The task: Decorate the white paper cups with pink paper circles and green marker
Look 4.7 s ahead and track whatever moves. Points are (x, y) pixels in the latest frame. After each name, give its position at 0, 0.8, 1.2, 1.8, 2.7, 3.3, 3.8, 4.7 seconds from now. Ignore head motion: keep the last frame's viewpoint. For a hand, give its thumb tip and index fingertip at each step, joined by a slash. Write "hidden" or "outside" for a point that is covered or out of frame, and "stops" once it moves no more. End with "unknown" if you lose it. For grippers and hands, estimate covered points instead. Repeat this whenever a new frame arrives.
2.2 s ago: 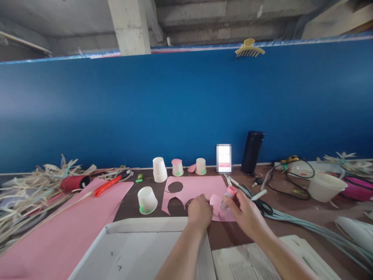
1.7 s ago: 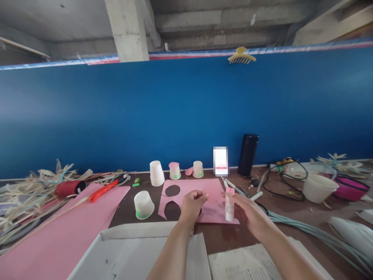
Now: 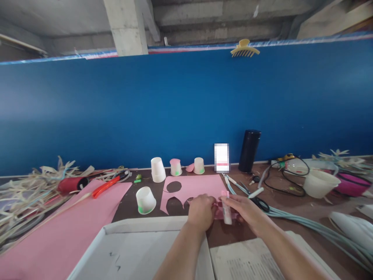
glue stick with pink end: (226, 208) (221, 200) (221, 202) (218, 203) (221, 202) (219, 204) (219, 205) (220, 200)
left hand: (216, 206)/(215, 206) (212, 204)/(212, 208) (212, 204)/(212, 209) (211, 203)/(212, 208) (212, 204)/(212, 210) (213, 203)/(213, 210) (213, 204)/(213, 210) (209, 202)/(209, 207)
right hand: (222, 196)/(222, 205) (221, 201)/(218, 198) (220, 202)/(220, 204) (219, 205)/(219, 206) (219, 203)/(221, 204) (219, 204)/(222, 207) (219, 204)/(222, 208) (219, 200)/(219, 200)

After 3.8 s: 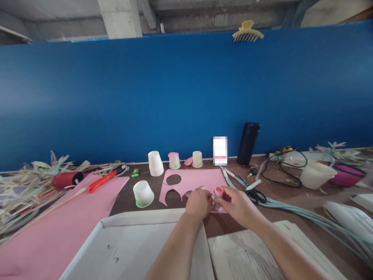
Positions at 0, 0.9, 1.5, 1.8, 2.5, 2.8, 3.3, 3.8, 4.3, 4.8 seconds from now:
glue stick with pink end: (218, 198) (218, 192) (215, 193) (219, 196) (216, 192) (227, 184) (215, 193) (223, 187) (215, 191) (217, 191)
pink paper circle: (213, 202) (212, 197) (211, 198) (212, 200) (212, 198) (214, 194) (211, 199) (214, 195) (211, 199) (212, 198)
right hand: (217, 197)/(221, 200) (218, 193)/(218, 192) (215, 192)/(218, 195) (217, 192)/(220, 196) (216, 191)/(216, 192) (226, 186)/(225, 186) (215, 192)/(218, 196) (221, 187)/(221, 187) (214, 191)/(214, 191) (217, 191)/(215, 188)

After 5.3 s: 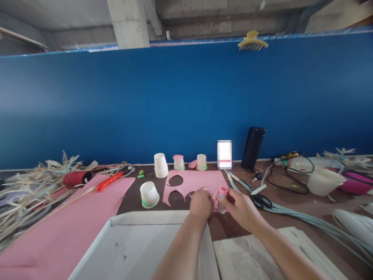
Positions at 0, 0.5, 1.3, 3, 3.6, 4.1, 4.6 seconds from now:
glue stick with pink end: (223, 199) (233, 186) (227, 191) (239, 185) (233, 191) (222, 198) (222, 196)
right hand: (221, 196)/(223, 199) (231, 186)/(230, 184) (224, 192)/(224, 192) (240, 180)/(238, 181) (233, 187)/(234, 185) (221, 197)/(221, 193) (222, 195)/(222, 190)

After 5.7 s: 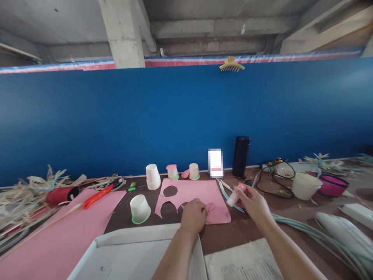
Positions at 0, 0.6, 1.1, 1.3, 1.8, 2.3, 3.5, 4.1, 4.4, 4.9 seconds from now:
glue stick with pink end: (235, 195) (211, 208) (214, 204) (222, 197) (212, 206) (244, 192) (227, 204) hidden hidden hidden
pink paper circle: (212, 208) (207, 212) (209, 210) (210, 208) (208, 213) (211, 207) (210, 208) (214, 202) (213, 190) (211, 196)
left hand: (206, 208)/(205, 215) (204, 210)/(204, 213) (206, 206)/(204, 213) (207, 206)/(206, 214) (205, 207)/(205, 213) (206, 208)/(205, 214) (208, 206)/(207, 213) (210, 202)/(214, 201) (200, 194)/(197, 182) (202, 194)/(203, 197)
right hand: (233, 191)/(233, 187) (210, 209)/(211, 206) (214, 202)/(214, 197) (221, 196)/(223, 192) (211, 205)/(211, 201) (244, 184)/(249, 180) (231, 190)/(232, 188) (216, 199)/(220, 208) (219, 197)/(224, 204) (215, 200)/(220, 209)

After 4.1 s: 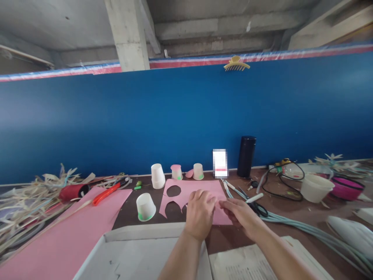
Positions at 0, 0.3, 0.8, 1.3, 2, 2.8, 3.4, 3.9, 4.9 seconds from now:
pink paper circle: (218, 202) (218, 191) (215, 196) (217, 195) (216, 192) (217, 193) (218, 191) (219, 192) (222, 193)
left hand: (214, 202)/(218, 201) (204, 194)/(201, 182) (206, 194)/(207, 197) (211, 196)/(210, 198) (212, 197)/(211, 198) (214, 199)/(212, 200) (213, 198)/(212, 199) (215, 197)/(214, 197) (219, 200)/(217, 198)
right hand: (220, 199)/(224, 209) (223, 197)/(229, 204) (219, 200)/(224, 209) (219, 200)/(222, 207) (219, 200)/(220, 205) (219, 200)/(220, 205) (215, 199)/(219, 206) (217, 197)/(219, 204) (218, 196)/(220, 201)

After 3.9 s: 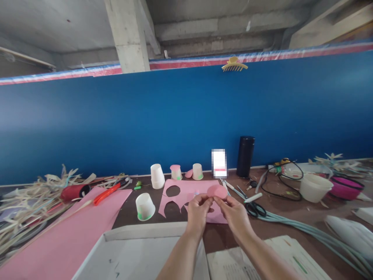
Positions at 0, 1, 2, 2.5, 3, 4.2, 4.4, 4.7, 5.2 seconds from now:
pink paper circle: (217, 192) (220, 193) (216, 193) (216, 191) (217, 195) (209, 189) (216, 184) (218, 185) (207, 188)
left hand: (213, 197)/(213, 197) (217, 200)/(215, 198) (215, 199)/(213, 204) (215, 200)/(212, 205) (217, 202)/(216, 204) (210, 196)/(211, 199) (213, 198)/(213, 199) (212, 196)/(212, 195) (208, 195)/(209, 197)
right hand: (215, 197)/(218, 204) (217, 196)/(218, 201) (216, 197)/(218, 204) (218, 196)/(218, 203) (217, 197)/(218, 201) (216, 199)/(211, 194) (222, 193)/(221, 191) (220, 195)/(219, 197) (212, 199)/(212, 204)

